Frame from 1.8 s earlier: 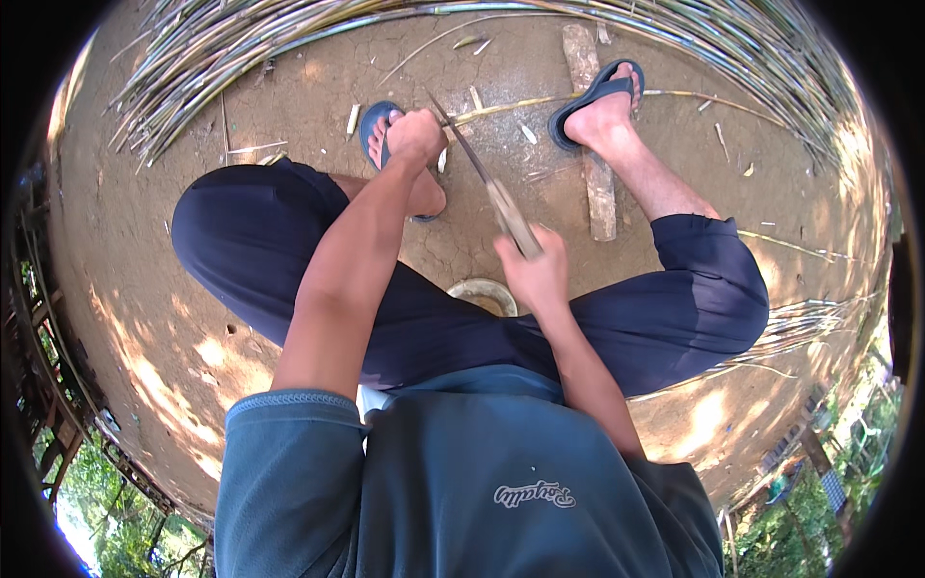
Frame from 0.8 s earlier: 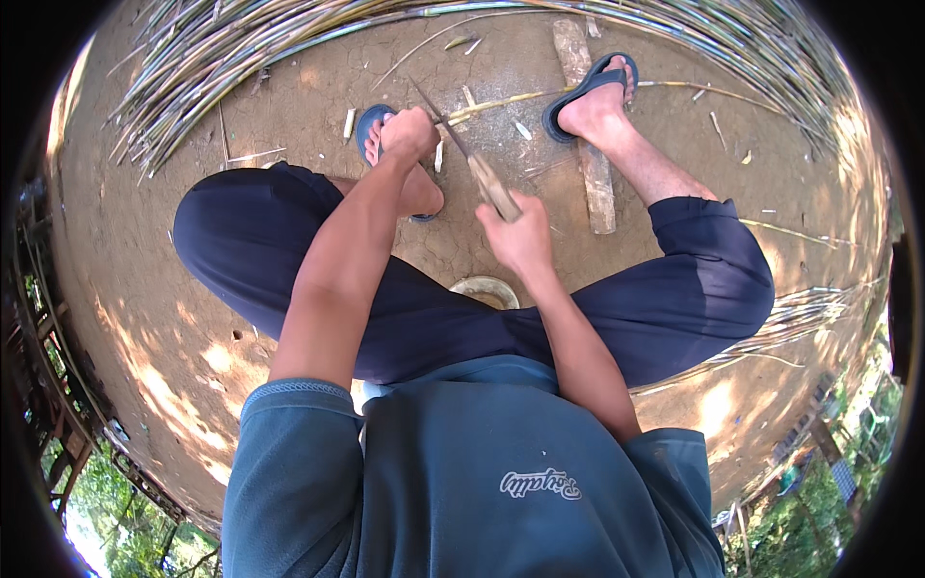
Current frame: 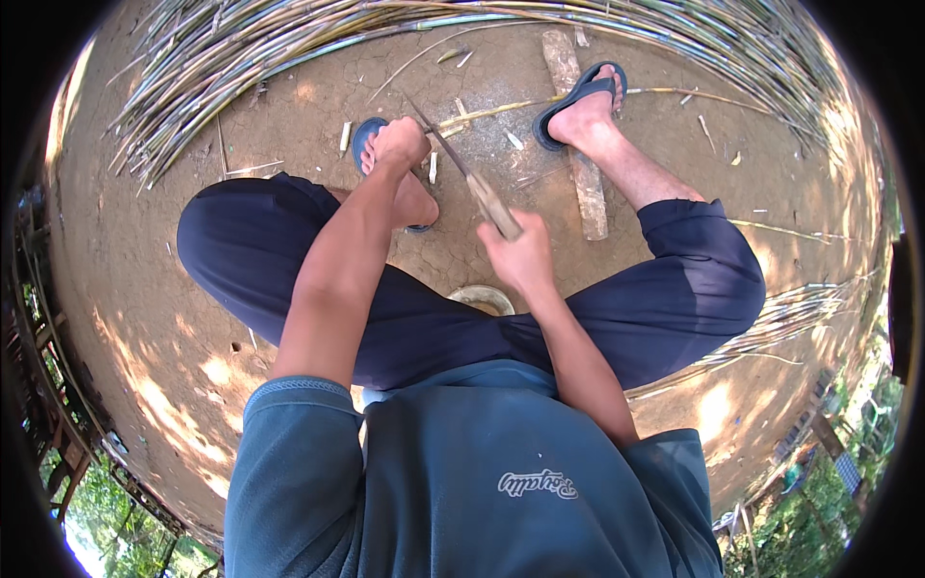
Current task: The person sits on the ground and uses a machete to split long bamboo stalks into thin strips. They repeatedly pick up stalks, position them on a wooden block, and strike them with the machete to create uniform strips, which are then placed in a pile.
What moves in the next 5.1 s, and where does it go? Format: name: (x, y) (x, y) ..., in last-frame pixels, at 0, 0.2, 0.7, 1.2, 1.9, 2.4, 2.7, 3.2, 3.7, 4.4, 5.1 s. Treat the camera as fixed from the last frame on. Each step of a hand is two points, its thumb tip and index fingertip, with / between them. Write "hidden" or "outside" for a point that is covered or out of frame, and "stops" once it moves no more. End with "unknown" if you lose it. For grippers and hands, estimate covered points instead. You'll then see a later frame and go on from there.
hand saw with wooden handle: (465, 172) (488, 212) (454, 168) (469, 197) (465, 183) (460, 189) (505, 180) (528, 227) (515, 219) (472, 202) (454, 184)
left hand: (417, 143)/(408, 139) (417, 147)/(409, 141) (412, 136)/(404, 133) (408, 141)/(402, 139) (407, 137)/(397, 136) (400, 145)/(390, 141) (407, 133)/(393, 124) (396, 136)/(390, 126) (398, 134)/(395, 122) (392, 129)/(390, 132) (391, 134)/(390, 138)
right hand: (489, 228)/(492, 227) (502, 283)/(506, 280) (477, 218)/(488, 224) (488, 265)/(498, 271) (487, 242)/(499, 250) (481, 244)/(489, 249) (531, 239)/(532, 251) (591, 256)/(582, 261) (557, 245)/(550, 246) (502, 227)/(501, 233) (481, 206)/(479, 214)

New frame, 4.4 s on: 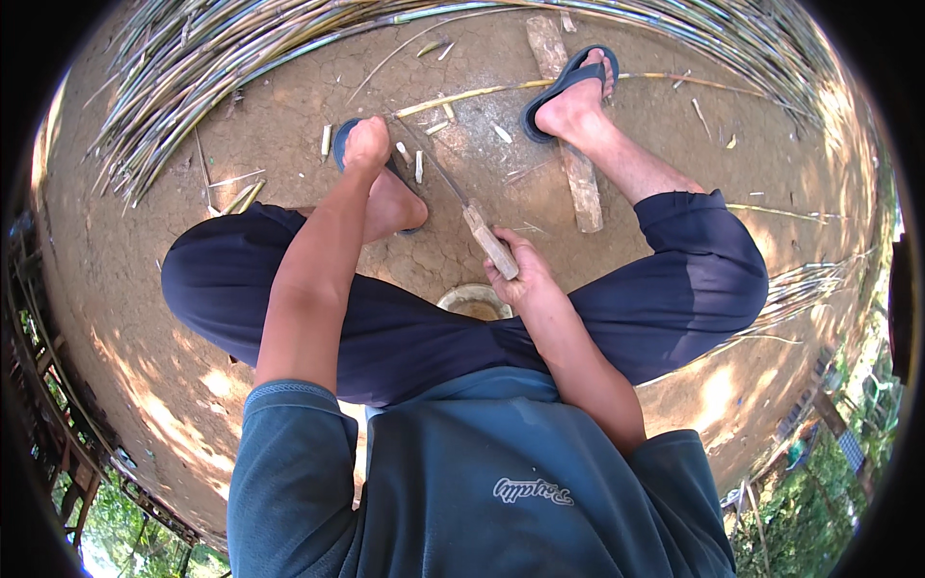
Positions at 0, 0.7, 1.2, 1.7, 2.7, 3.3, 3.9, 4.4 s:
hand saw with wooden handle: (464, 202) (444, 184) (429, 170) (425, 179) (621, 132) (802, 321) (810, 332) (744, 388)
thin yellow bamboo stalk: (617, 77) (611, 77) (612, 77) (605, 72) (643, 83) (767, 85) (839, 319) (767, 386)
left hand: (377, 128)/(376, 131) (377, 134)/(376, 137) (381, 137)/(381, 136) (373, 148)/(370, 144) (429, 129)/(424, 93) (577, 15)/(536, 7) (736, 316)/(707, 302) (699, 405)/(686, 392)
right hand: (496, 227)/(495, 233) (473, 206)/(472, 214) (457, 192)/(455, 196) (457, 203)/(451, 208) (632, 190)/(610, 179) (772, 401)/(780, 403) (789, 310)/(779, 326) (735, 372)/(740, 380)

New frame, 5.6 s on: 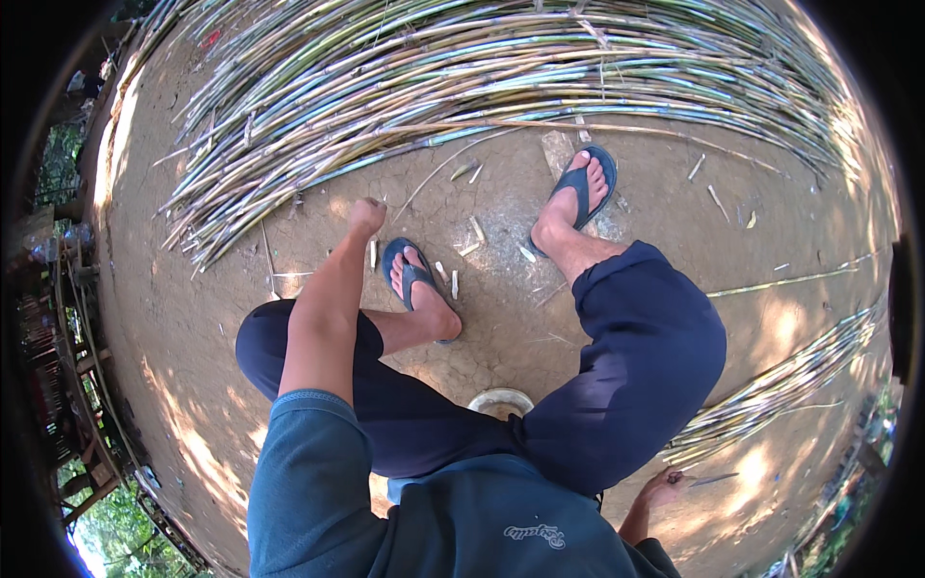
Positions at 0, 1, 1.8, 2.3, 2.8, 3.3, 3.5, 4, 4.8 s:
hand saw with wooden handle: (697, 481) hidden (678, 447) (660, 445) (651, 445) (646, 444) (647, 439) (654, 454) hidden
pair of long brownish bamboo stalks: hidden hidden hidden (547, 103) outside outside outside hidden hidden
left hand: (382, 205)/(379, 206) (408, 143)/(406, 134) (417, 140)/(417, 146) (423, 132)/(397, 134) outside (183, 62)/(179, 70) (134, 148)/(135, 146) outside (397, 125)/(381, 106)
right hand: (676, 465)/(673, 472) (682, 402)/(680, 409) (676, 431)/(670, 444) (659, 433)/(654, 441) (651, 434)/(646, 444) (648, 433)/(643, 440) (647, 428)/(641, 436) (654, 441)/(648, 451) (667, 433)/(662, 446)

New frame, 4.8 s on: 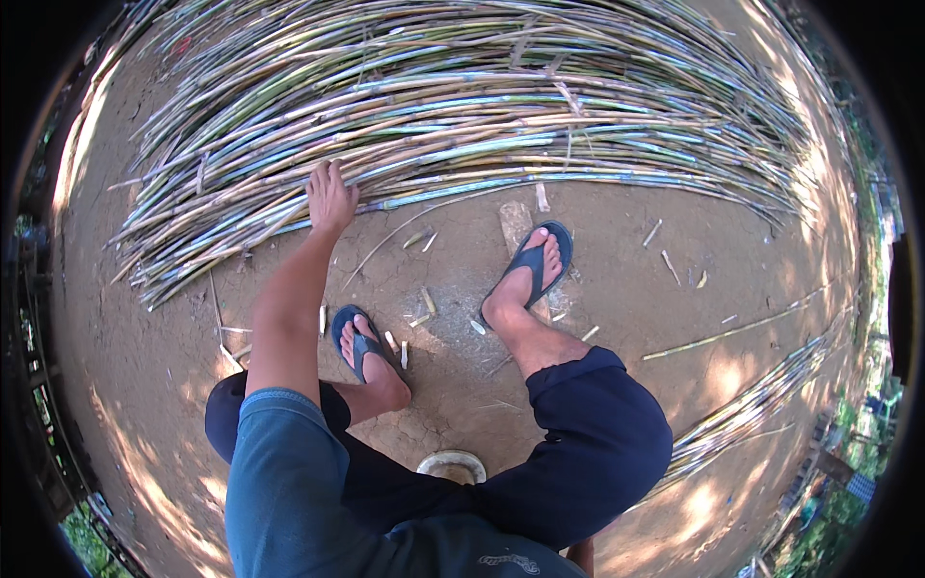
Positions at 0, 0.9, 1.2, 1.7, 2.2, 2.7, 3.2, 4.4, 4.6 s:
hand saw with wooden handle: hidden hidden (592, 498) (599, 507) hidden hidden (617, 498) (719, 296) (687, 294)
long pale bamboo stalk: hidden (408, 155) (458, 88) outside hidden hidden hidden hidden hidden
long crooked tan bamboo stalk: hidden hidden hidden hidden hidden (387, 145) (385, 158) (593, 549) (577, 514)
left hand: (354, 182)/(339, 159) (307, 188)/(292, 186) (229, 223)/(218, 233) outside/(258, 5) (373, 169)/(366, 150) (360, 166)/(350, 157) (232, 233)/(207, 242) unknown
right hand: (610, 487)/(606, 498) (600, 491)/(595, 500) (592, 487)/(587, 496) (600, 492)/(593, 502) (594, 502)/(588, 513) (602, 487)/(596, 497) (619, 486)/(612, 497) (705, 249)/(695, 273) (659, 241)/(673, 259)

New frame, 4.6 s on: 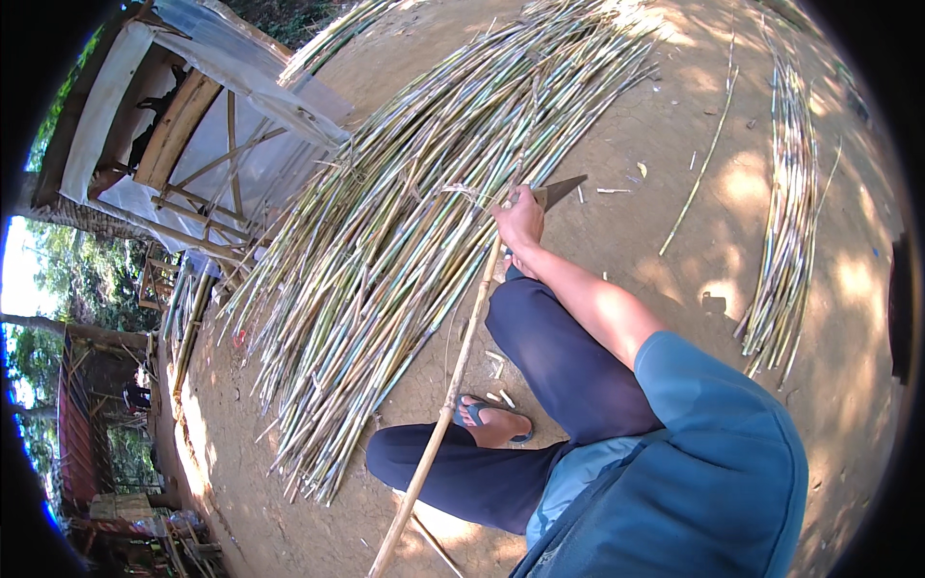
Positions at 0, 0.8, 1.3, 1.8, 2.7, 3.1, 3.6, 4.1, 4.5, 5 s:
hand saw with wooden handle: (543, 197) (470, 241) (680, 228) (797, 300) (734, 227) (721, 218) (701, 207) (543, 354) (542, 365) (533, 380)
long crooked tan bamboo stalk: (478, 306) (436, 253) (474, 205) (554, 215) (547, 311) (540, 290) (552, 301) (560, 294) (555, 292) (565, 313)
left hand: outside outside (290, 424)/(294, 435) (521, 251)/(509, 249) (464, 418)/(454, 413) (487, 360)/(483, 359) (462, 404)/(452, 407) (515, 351)/(511, 350) (508, 351)/(502, 359) (514, 378)/(514, 383)
right hand: (493, 202)/(515, 197) (445, 199)/(447, 198) (653, 234)/(669, 237) (785, 327)/(793, 339) (748, 252)/(763, 262) (739, 246)/(753, 258) (714, 278)/(738, 226) (574, 384)/(571, 350) (562, 394)/(562, 365) (556, 405)/(554, 379)

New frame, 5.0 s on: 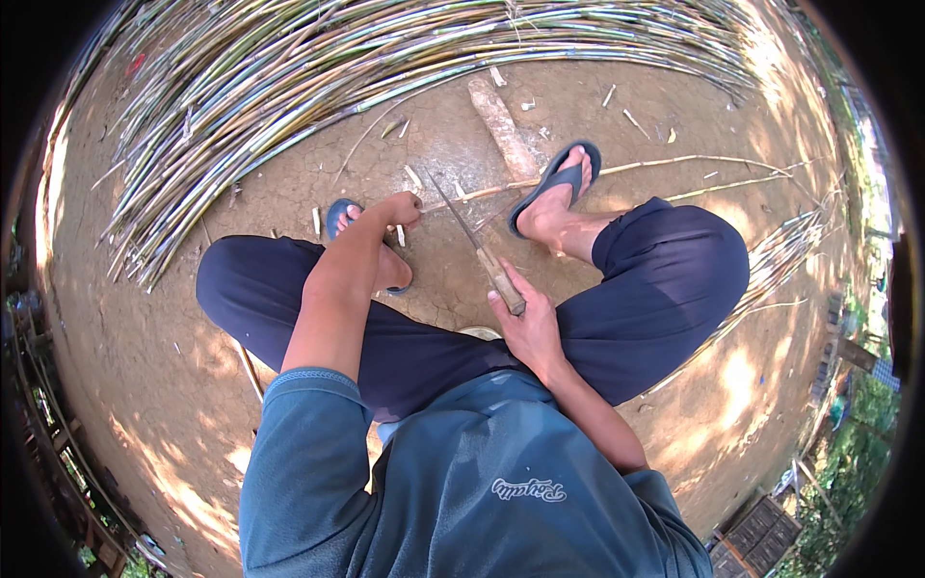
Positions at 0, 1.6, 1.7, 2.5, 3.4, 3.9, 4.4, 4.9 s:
hand saw with wooden handle: (478, 246) (459, 251) (463, 246) (478, 238) (478, 242) (474, 245) (508, 245) (501, 238)
long crooked tan bamboo stalk: (517, 185) (497, 160) (505, 153) (513, 153) (508, 159) (517, 145) (530, 146) (508, 132)
left hand: (421, 216)/(416, 219) (399, 199)/(388, 196) (401, 189)/(390, 186) (433, 181)/(420, 178) (428, 186)/(418, 185) (417, 177)/(408, 173) (449, 172)/(442, 166) (425, 156)/(408, 157)
right hand: (492, 293)/(502, 259) (480, 300)/(489, 264) (482, 298)/(491, 259) (499, 299)/(508, 258) (500, 301)/(507, 257) (495, 302)/(501, 258) (524, 304)/(534, 263) (528, 305)/(533, 258)

